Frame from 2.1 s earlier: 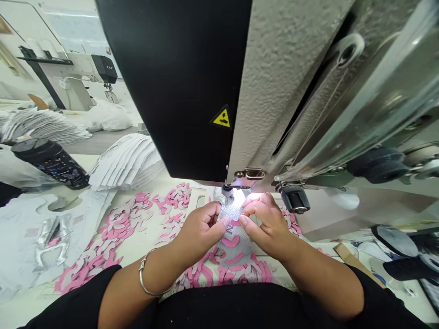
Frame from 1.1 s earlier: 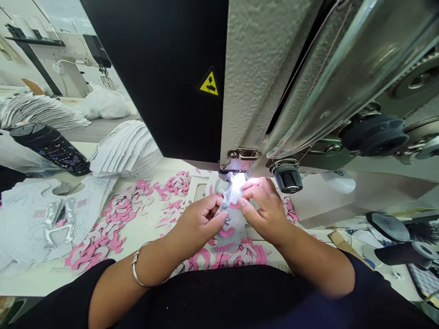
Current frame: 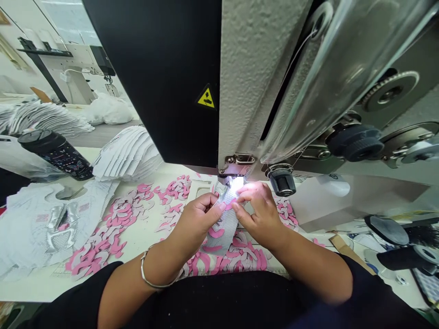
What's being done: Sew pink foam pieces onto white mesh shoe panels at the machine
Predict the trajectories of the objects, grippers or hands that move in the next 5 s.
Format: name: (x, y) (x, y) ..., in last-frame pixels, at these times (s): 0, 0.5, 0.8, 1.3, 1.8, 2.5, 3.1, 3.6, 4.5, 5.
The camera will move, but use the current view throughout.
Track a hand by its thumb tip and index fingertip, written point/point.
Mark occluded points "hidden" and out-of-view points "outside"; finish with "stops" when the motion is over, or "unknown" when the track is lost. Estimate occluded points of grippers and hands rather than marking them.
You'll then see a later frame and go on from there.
white mesh shoe panel with pink trim: (224, 224) (220, 225) (218, 225) (217, 223) (214, 221) (217, 215) stops
left hand: (226, 204)/(221, 213) (224, 203)/(215, 214) (222, 202)/(215, 211) (221, 202)/(216, 211) (225, 198)/(217, 201) (232, 194)/(231, 195) (232, 195)/(230, 197) (229, 194)/(228, 197) stops
right hand: (238, 203)/(238, 204) (238, 212)/(224, 204) (238, 210)/(223, 203) (238, 209)/(223, 202) (241, 206)/(231, 201) (245, 202)/(237, 198) (245, 203)/(236, 198) (245, 202)/(237, 198) (242, 202)/(230, 192) (242, 203)/(232, 197)

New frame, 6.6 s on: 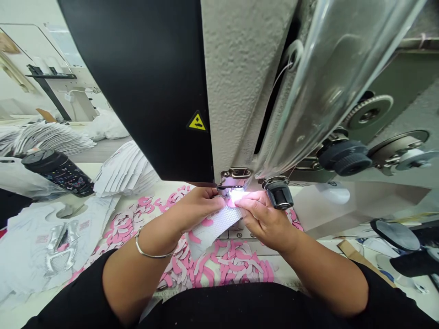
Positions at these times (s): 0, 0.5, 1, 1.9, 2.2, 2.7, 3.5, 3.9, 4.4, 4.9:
white mesh shoe panel with pink trim: (216, 223) (216, 222) (218, 220) (236, 202) stops
curved pink foam piece: (230, 203) (230, 201) (232, 200) (235, 194) stops
left hand: (228, 203)/(231, 205) (230, 201)/(229, 204) (229, 202)/(229, 204) (232, 218)/(237, 204) (232, 217)/(237, 207) stops
right hand: (243, 211)/(233, 210) (245, 210)/(235, 208) (244, 209)/(236, 206) (252, 198)/(252, 193) (251, 199)/(242, 196) (254, 199)/(244, 198) (251, 207)/(242, 205) (250, 209)/(245, 207) (249, 209)/(241, 202) (249, 210)/(243, 205)

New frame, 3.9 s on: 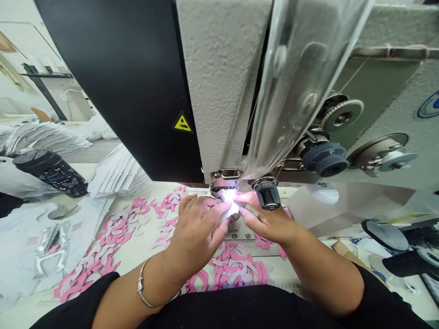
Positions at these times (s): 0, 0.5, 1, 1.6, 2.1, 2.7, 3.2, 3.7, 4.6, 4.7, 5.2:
left hand: (223, 217)/(230, 207) (223, 217)/(228, 207) (222, 217)/(229, 208) (223, 216)/(228, 208) (224, 218)/(229, 207) (217, 212)/(224, 207) (215, 213)/(226, 205) (215, 213)/(224, 205) (216, 212)/(222, 204) (216, 211)/(222, 205) (216, 208)/(220, 205)
right hand: (244, 210)/(240, 208) (243, 210)/(236, 203) (243, 211)/(237, 207) (243, 211)/(238, 208) (241, 213)/(234, 206) (236, 218)/(231, 218) (243, 216)/(229, 210) (240, 216)/(227, 208) (232, 227)/(224, 208) stops

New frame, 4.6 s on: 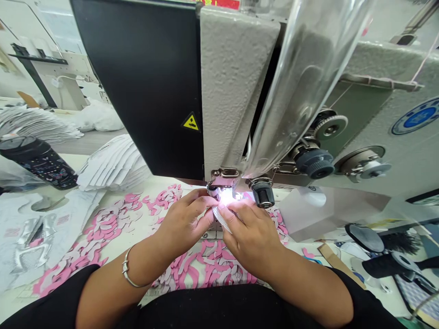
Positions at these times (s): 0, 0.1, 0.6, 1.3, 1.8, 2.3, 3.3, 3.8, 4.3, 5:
white mesh shoe panel with pink trim: (222, 207) (222, 206) (222, 206) (220, 202) (203, 191) (193, 183) (198, 188) stops
white mesh shoe panel with silver trim: (33, 237) (33, 237) (33, 237) (33, 237) (33, 237) (33, 237) outside (67, 245) (174, 255) (255, 224)
left hand: (211, 210)/(218, 203) (211, 210)/(217, 204) (211, 207)/(216, 204) (176, 213)/(184, 211) (143, 236)/(153, 232) (146, 234)/(156, 233) (61, 235)/(43, 231) unknown
right hand: (226, 225)/(219, 207) (226, 226)/(219, 206) (226, 225)/(219, 206) (233, 215)/(221, 206) unknown

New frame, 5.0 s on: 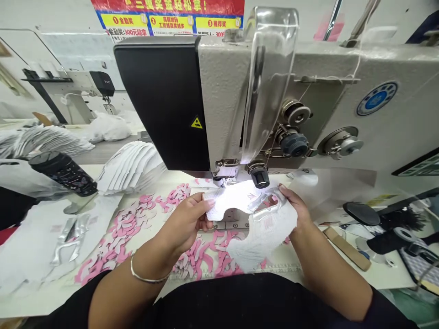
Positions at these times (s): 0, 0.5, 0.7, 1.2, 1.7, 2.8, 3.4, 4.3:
white mesh shoe panel with silver trim: (259, 210) (255, 210) (261, 209) (259, 203) (260, 202) (249, 201) (241, 195) (241, 197)
curved pink foam piece: hidden hidden hidden hidden (182, 228) (215, 242) (215, 199) (218, 202)
left hand: (215, 201)/(217, 202) (191, 201)/(191, 207) (168, 222)/(166, 225) (182, 228)/(178, 232) (181, 226)/(177, 233) (217, 252)/(215, 249) (217, 201)/(211, 203) (219, 203)/(211, 208)
right hand: (279, 189)/(273, 193) (287, 190)/(268, 198) (287, 199)/(271, 197) (280, 205)/(281, 211) (276, 204)/(273, 205) (215, 249)/(224, 251) (230, 212)/(227, 207) (231, 213)/(221, 214)

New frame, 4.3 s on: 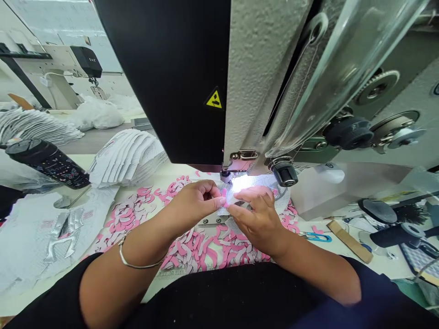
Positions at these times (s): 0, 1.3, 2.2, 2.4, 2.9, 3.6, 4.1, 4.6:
white mesh shoe panel with silver trim: (250, 192) (241, 191) (240, 194) (241, 193) (242, 190) (263, 192) (264, 192) (267, 193)
curved pink foam piece: (224, 197) (234, 193) (233, 191) (234, 190) (233, 189) (234, 186) (234, 181) (233, 181)
left hand: (226, 199)/(217, 203) (237, 189)/(223, 190) (235, 188)/(226, 186) (236, 188)/(228, 185) (235, 187)/(229, 186) (232, 182)/(229, 180) (232, 175)/(229, 178) (231, 176)/(225, 182)
right hand: (238, 209)/(228, 211) (248, 200)/(238, 202) (247, 197)/(237, 197) (247, 197)/(237, 196) (248, 198)/(235, 192) (245, 202)/(233, 189) stops

